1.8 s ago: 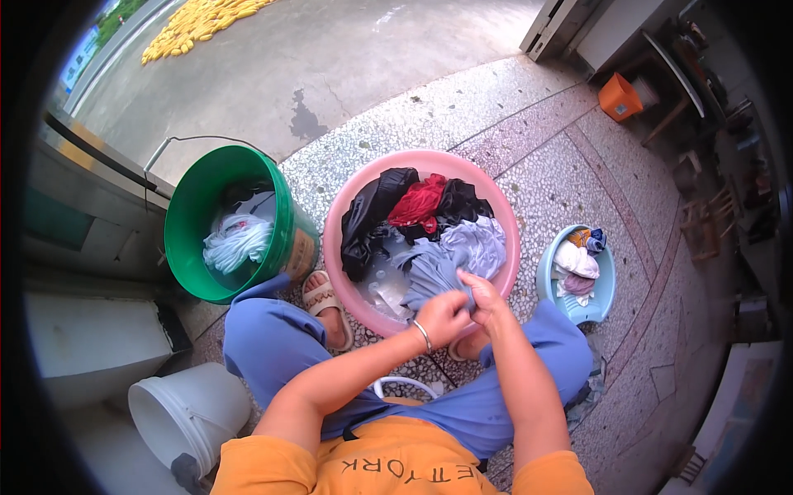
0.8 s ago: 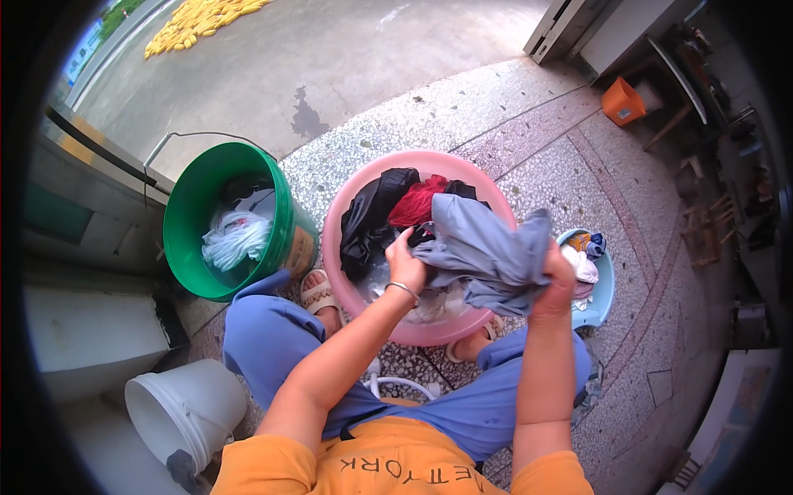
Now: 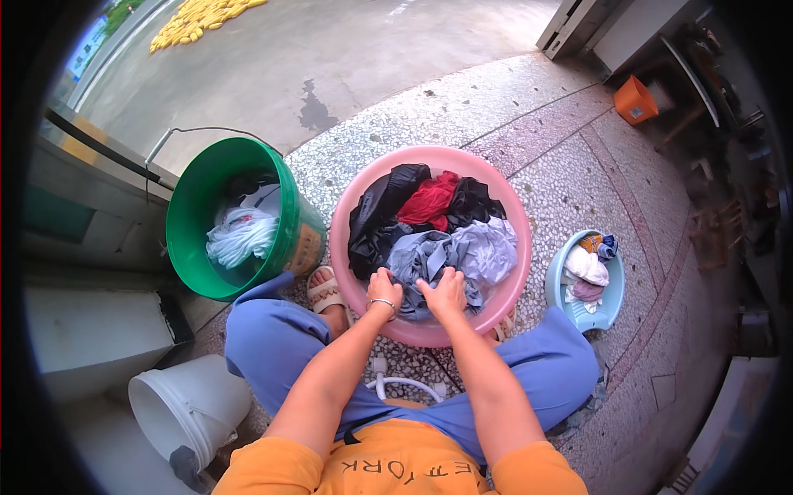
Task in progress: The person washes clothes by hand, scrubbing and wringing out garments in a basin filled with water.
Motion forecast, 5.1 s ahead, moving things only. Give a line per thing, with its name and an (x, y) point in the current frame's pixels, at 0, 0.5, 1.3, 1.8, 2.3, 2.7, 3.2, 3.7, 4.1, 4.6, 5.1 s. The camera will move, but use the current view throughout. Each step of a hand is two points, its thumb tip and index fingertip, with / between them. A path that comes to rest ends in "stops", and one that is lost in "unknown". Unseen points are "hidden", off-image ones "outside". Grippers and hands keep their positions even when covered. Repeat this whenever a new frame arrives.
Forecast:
grey-blue garment: (425, 262) (424, 273) (445, 263) (453, 264) (444, 257) (434, 260) (439, 261) (450, 267) (423, 279) (427, 277) (410, 281)
left hand: (394, 284)/(388, 273) (387, 261)/(388, 260) (378, 235)/(389, 237) (416, 254)/(421, 255) (410, 241)/(409, 242) (398, 247)/(399, 247) (407, 249)/(410, 250) (401, 249)/(415, 253) (388, 268)/(408, 269) (370, 283)/(383, 288) (373, 277)/(378, 280)
right hand: (422, 283)/(445, 273) (459, 244)/(456, 246) (502, 242)/(495, 243) (550, 233)/(552, 228) (524, 358)/(526, 354) (504, 356)/(520, 348) (511, 349)/(510, 349) (559, 321)/(553, 328) (435, 258)/(438, 263) (395, 284)/(400, 285) (426, 284)/(429, 283)

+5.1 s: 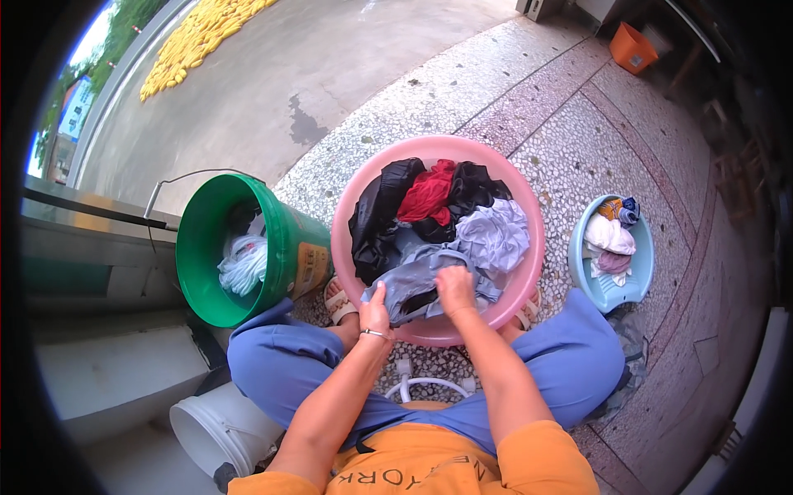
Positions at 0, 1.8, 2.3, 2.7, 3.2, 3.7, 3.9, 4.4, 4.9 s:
grey-blue garment: (421, 280) (436, 295) (377, 284) (382, 277) (437, 300) (430, 291) (443, 308) (395, 278) (442, 299)
left hand: (380, 282)/(387, 283) (448, 254)/(460, 264) (441, 255)/(451, 268) (421, 254)/(426, 276) (411, 239)/(437, 261) (424, 253)/(437, 267) (410, 243)/(420, 265) (433, 254)/(446, 262) (445, 265)/(466, 288)
right hand: (440, 279)/(443, 279) (430, 246)/(442, 261) (404, 266)/(419, 278) (388, 282)/(398, 287) (464, 275)/(461, 267) (411, 253)/(425, 264) (384, 278)/(397, 280) (409, 256)/(420, 268) (466, 242)/(471, 257)

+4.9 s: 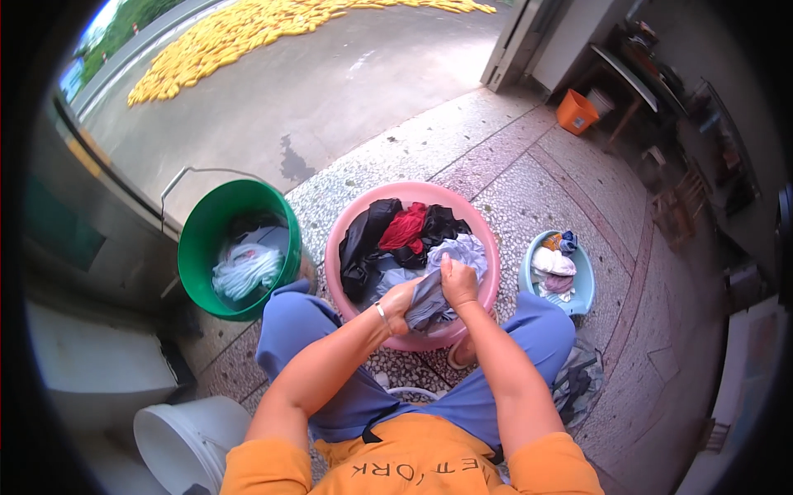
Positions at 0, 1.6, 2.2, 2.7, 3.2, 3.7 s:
left hand: (428, 269)/(445, 286) (418, 269)/(424, 280) (386, 275)/(400, 282) (410, 250)/(421, 262) (408, 257)/(419, 273) (417, 262)/(426, 272)
right hand: (443, 254)/(444, 269) (410, 258)/(414, 272) (377, 282)/(385, 296) (443, 274)/(439, 276) (397, 278)/(396, 281) (414, 256)/(419, 267)

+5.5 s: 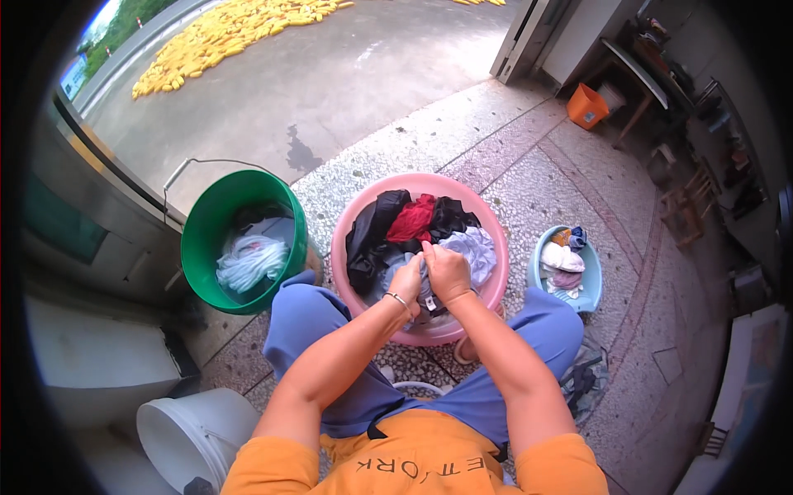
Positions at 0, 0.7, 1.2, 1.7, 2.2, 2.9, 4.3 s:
grey-blue garment: (421, 291) (425, 292) (429, 291) (427, 286) (423, 294) (435, 290) (379, 278)
left hand: (418, 248)/(432, 261) (427, 255)/(439, 267) (409, 243)/(425, 256) (411, 252)/(421, 261) (385, 263)/(396, 270) (426, 251)/(443, 272) (408, 262)/(422, 269)
right hand: (421, 249)/(428, 261) (427, 250)/(430, 263) (449, 258)/(446, 267) (445, 262)/(444, 253) (375, 272)/(386, 284) (448, 245)/(453, 260) (396, 262)/(407, 276)

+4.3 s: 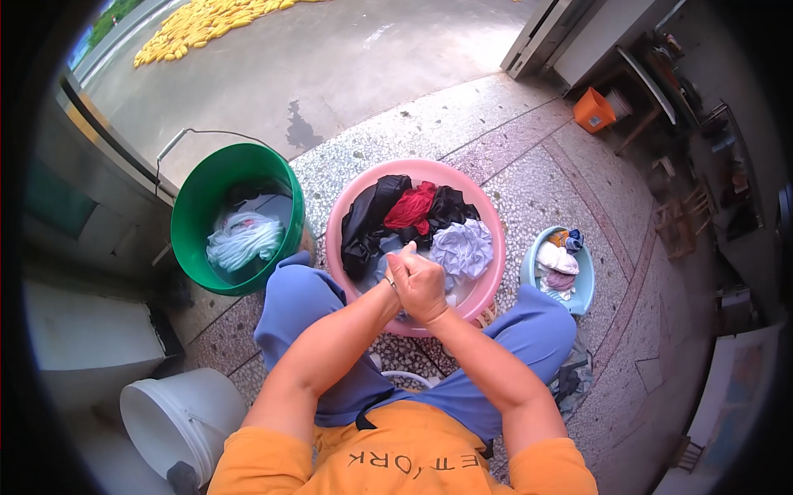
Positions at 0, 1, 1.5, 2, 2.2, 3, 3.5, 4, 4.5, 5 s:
grey-blue garment: (390, 262) (452, 287) (441, 278) (392, 253) (436, 286) (453, 285) (429, 273) (440, 282) (425, 282) (437, 271)
left hand: (421, 250)/(434, 259) (454, 275)/(456, 268) (441, 244)/(447, 253) (422, 250)/(434, 259) (443, 258)/(454, 269) (450, 264)/(451, 263) (420, 232)/(426, 236) (444, 249)/(454, 258) (437, 260)/(448, 268) (429, 239)/(432, 245)
right hand: (412, 248)/(420, 263) (476, 259)/(471, 262) (460, 241)/(451, 244) (407, 251)/(418, 266) (443, 234)/(448, 250) (491, 258)/(483, 257) (458, 262)/(452, 259) (448, 228)/(450, 242) (434, 229)/(436, 246) (475, 231)/(466, 246)

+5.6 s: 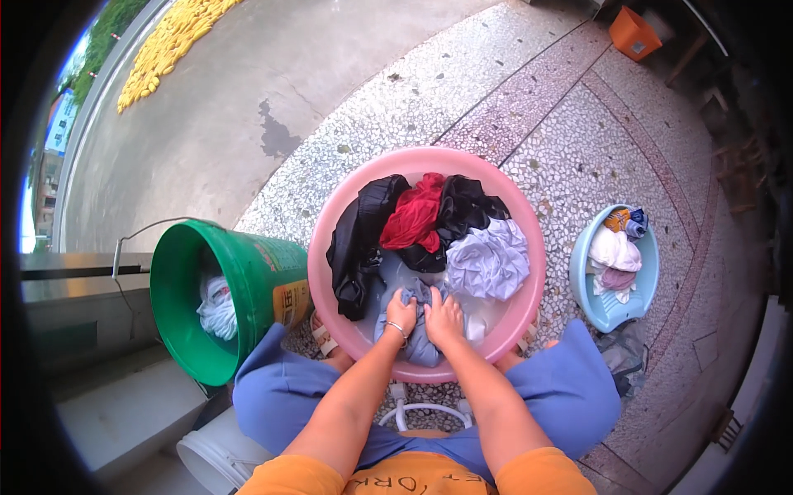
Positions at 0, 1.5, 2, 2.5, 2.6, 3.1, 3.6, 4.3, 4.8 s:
grey-blue garment: (414, 312) (435, 308) (420, 324) (430, 307) (426, 303) (415, 305) (417, 318) (416, 299) (414, 303)
left hand: (416, 296)/(407, 288) (412, 276)/(423, 288) (414, 295)/(407, 290) (401, 270)/(409, 280) (406, 278)/(416, 277) (439, 285)/(448, 298) (404, 288)/(401, 284) (378, 274)/(391, 284) (398, 275)/(403, 274)
right hand: (432, 304)/(439, 288) (407, 278)/(411, 283) (427, 285)/(437, 279) (377, 296)/(384, 303) (379, 300)/(388, 307) (442, 250)/(448, 262) (429, 299)/(439, 291) (368, 306)/(371, 311) (435, 285)/(445, 277)

